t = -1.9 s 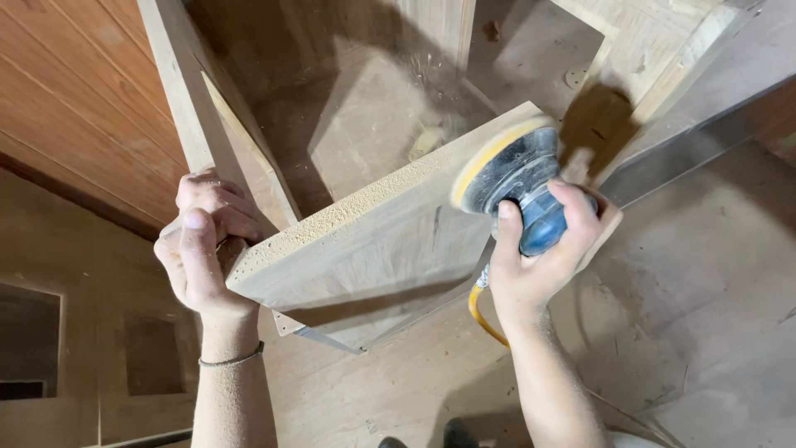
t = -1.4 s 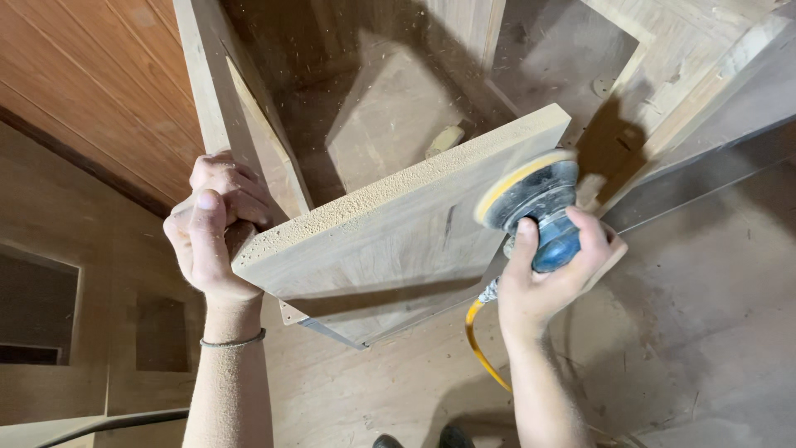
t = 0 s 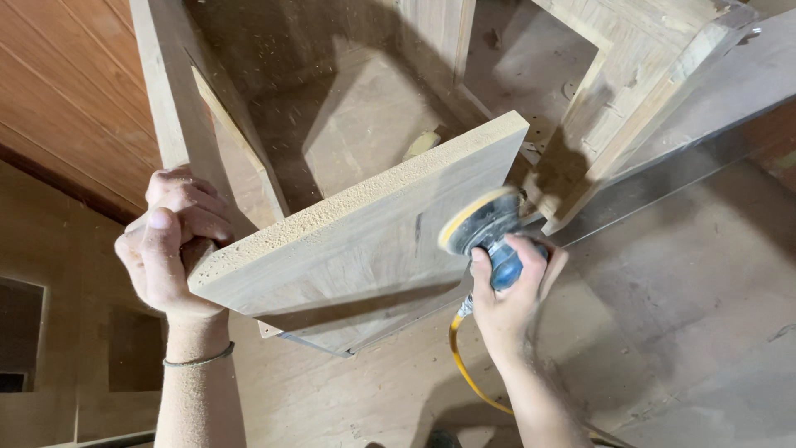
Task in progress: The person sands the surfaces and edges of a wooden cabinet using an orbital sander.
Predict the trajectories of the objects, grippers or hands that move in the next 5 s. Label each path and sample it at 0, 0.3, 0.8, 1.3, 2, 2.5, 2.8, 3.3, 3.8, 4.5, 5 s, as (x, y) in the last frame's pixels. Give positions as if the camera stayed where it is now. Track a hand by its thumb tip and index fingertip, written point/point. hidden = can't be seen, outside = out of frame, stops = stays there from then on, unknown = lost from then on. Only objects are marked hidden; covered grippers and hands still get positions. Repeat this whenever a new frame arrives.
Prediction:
blue and black orbital sander with yellow pad: (489, 235) (475, 247) (521, 192) (481, 223) (428, 277) (365, 307) (348, 337) (324, 324) (336, 312) (367, 294) (321, 336)
left hand: (162, 212)/(230, 250) (161, 216)/(231, 252) (162, 213)/(232, 250) (163, 215)/(234, 252) (163, 216)/(233, 249) (162, 218)/(242, 248) (147, 217)/(239, 255) (150, 199)/(224, 232) (142, 157)/(203, 207) (140, 160)/(199, 208) (137, 159)/(208, 209)
right hand: (479, 251)/(511, 236) (463, 262)/(491, 251) (515, 212)/(555, 202) (473, 244)/(507, 231) (408, 298)/(439, 286) (336, 337)/(375, 319) (325, 355)/(343, 356) (301, 347)/(334, 344) (326, 322)/(363, 323) (362, 306)/(397, 304) (303, 350)/(339, 350)

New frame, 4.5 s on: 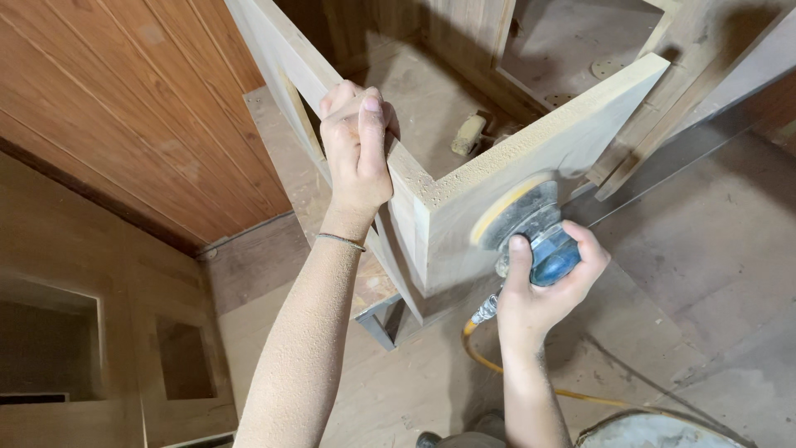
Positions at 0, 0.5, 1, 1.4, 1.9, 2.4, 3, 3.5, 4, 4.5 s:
blue and black orbital sander with yellow pad: (529, 228) (474, 278) (479, 255) (440, 305) (493, 228) (462, 287) (462, 294) (507, 253) (531, 228) (537, 222)
right hand: (522, 240)/(565, 230) (457, 293)/(495, 288) (462, 275)/(511, 262) (423, 322)/(457, 319) (466, 258)/(520, 252) (444, 299)/(483, 290) (455, 306)/(483, 301) (500, 263)/(532, 259) (519, 235)/(559, 232) (524, 230)/(563, 228)

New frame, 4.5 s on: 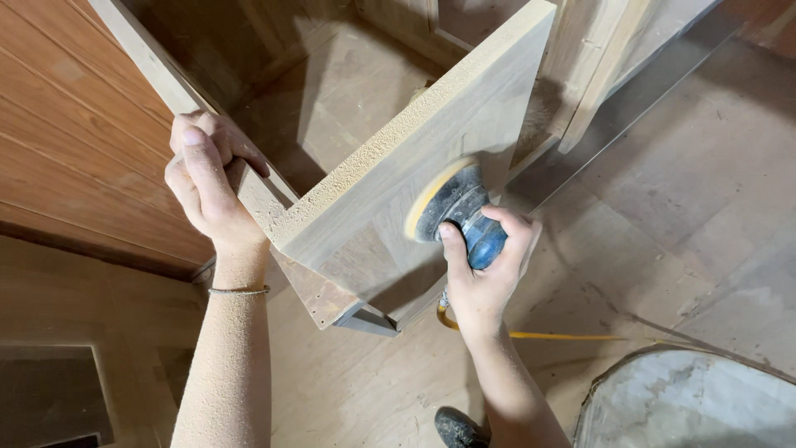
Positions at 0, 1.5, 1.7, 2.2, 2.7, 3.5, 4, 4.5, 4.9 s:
blue and black orbital sander with yellow pad: (459, 212) (530, 149) (550, 71) (531, 105) (401, 220) (559, 310) (609, 329) (656, 348) (636, 257)
left hand: (193, 135)/(269, 181) (185, 139)/(262, 188) (184, 135)/(263, 187) (189, 130)/(272, 177) (176, 129)/(263, 188) (385, 194)/(301, 184) (466, 357)/(466, 323) (449, 389)/(441, 387) (443, 341)/(449, 338)
right hand: (448, 222)/(487, 214) (520, 164)/(559, 144) (530, 106)/(593, 76) (506, 131)/(567, 101) (372, 253)/(421, 232) (549, 326)/(572, 295) unknown

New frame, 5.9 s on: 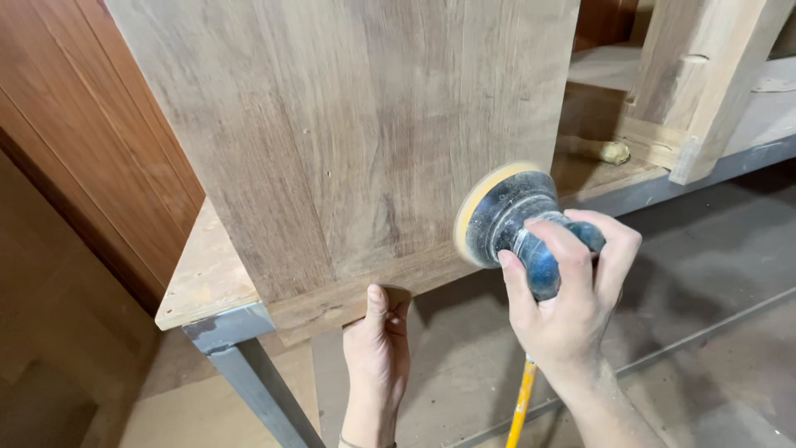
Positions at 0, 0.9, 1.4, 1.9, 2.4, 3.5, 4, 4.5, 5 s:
blue and black orbital sander with yellow pad: (522, 228) (526, 240) (529, 246) (530, 239) (522, 251) (489, 251) (515, 253) (400, 292) (302, 330)
left hand: (375, 290)/(386, 309) (376, 279)/(388, 286) (376, 281)/(393, 298) (379, 284)/(385, 296) (379, 287)/(382, 304) (372, 295)/(373, 294) (246, 352)/(311, 306) (251, 338)/(307, 338) (282, 300)/(313, 277)

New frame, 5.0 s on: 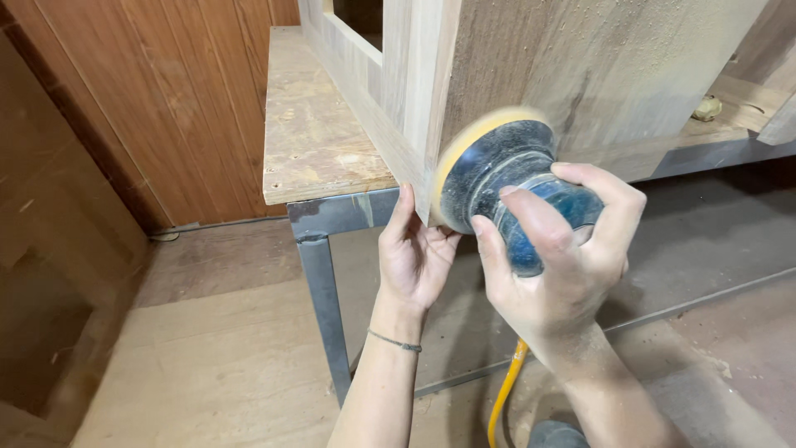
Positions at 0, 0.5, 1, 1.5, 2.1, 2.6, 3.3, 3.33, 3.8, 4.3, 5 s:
blue and black orbital sander with yellow pad: (507, 184) (474, 185) (475, 185) (562, 175) (608, 177) (518, 194) (635, 170) (627, 173) (609, 164) (523, 168) (563, 26)
left hand: (404, 184)/(438, 165) (411, 189)/(438, 176) (411, 187)/(436, 178) (400, 186)/(430, 164) (399, 190)/(428, 169) (401, 191)/(437, 170) (414, 228)/(436, 227) (416, 230)/(437, 239) (411, 216)/(437, 188) (402, 187)/(428, 161) (404, 189)/(424, 166)
right hand: (487, 205)/(514, 190) (457, 202)/(480, 194) (460, 204)/(481, 198) (543, 189)/(577, 180) (584, 188)/(622, 179) (495, 219)/(516, 213) (623, 184)/(664, 173) (615, 187)/(655, 175) (585, 177)/(622, 166) (501, 182)/(526, 171) outside

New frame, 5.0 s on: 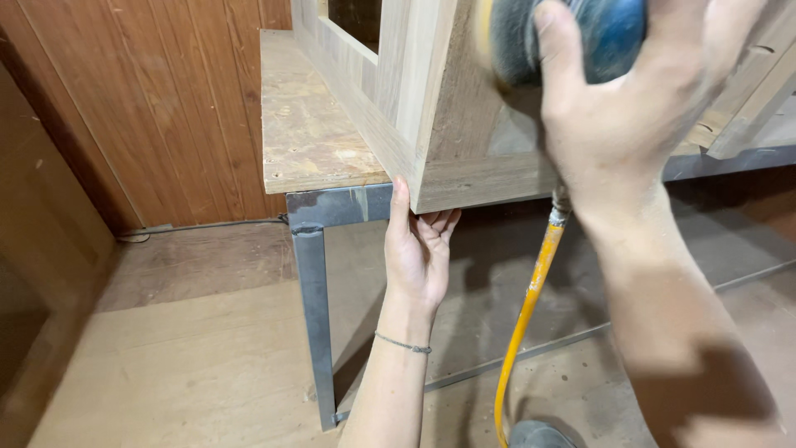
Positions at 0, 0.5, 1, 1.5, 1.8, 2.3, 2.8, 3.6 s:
blue and black orbital sander with yellow pad: (557, 34) (503, 108) (527, 151) (643, 151) (595, 166) (610, 153) (638, 151) (635, 172)
left hand: (400, 184)/(418, 164) (396, 181)/(418, 166) (392, 186)/(423, 171) (382, 215)/(419, 209) (431, 193)/(442, 208) (445, 190)/(431, 161) (447, 192)/(433, 166) (431, 194)/(443, 184)
right hand: (541, 1)/outside (456, 125)/(489, 114) (499, 170)/(523, 162) (635, 158)/(665, 151) (586, 178)/(618, 168) (598, 161)/(630, 154) (626, 161)/(658, 151) (623, 180)/(655, 174)

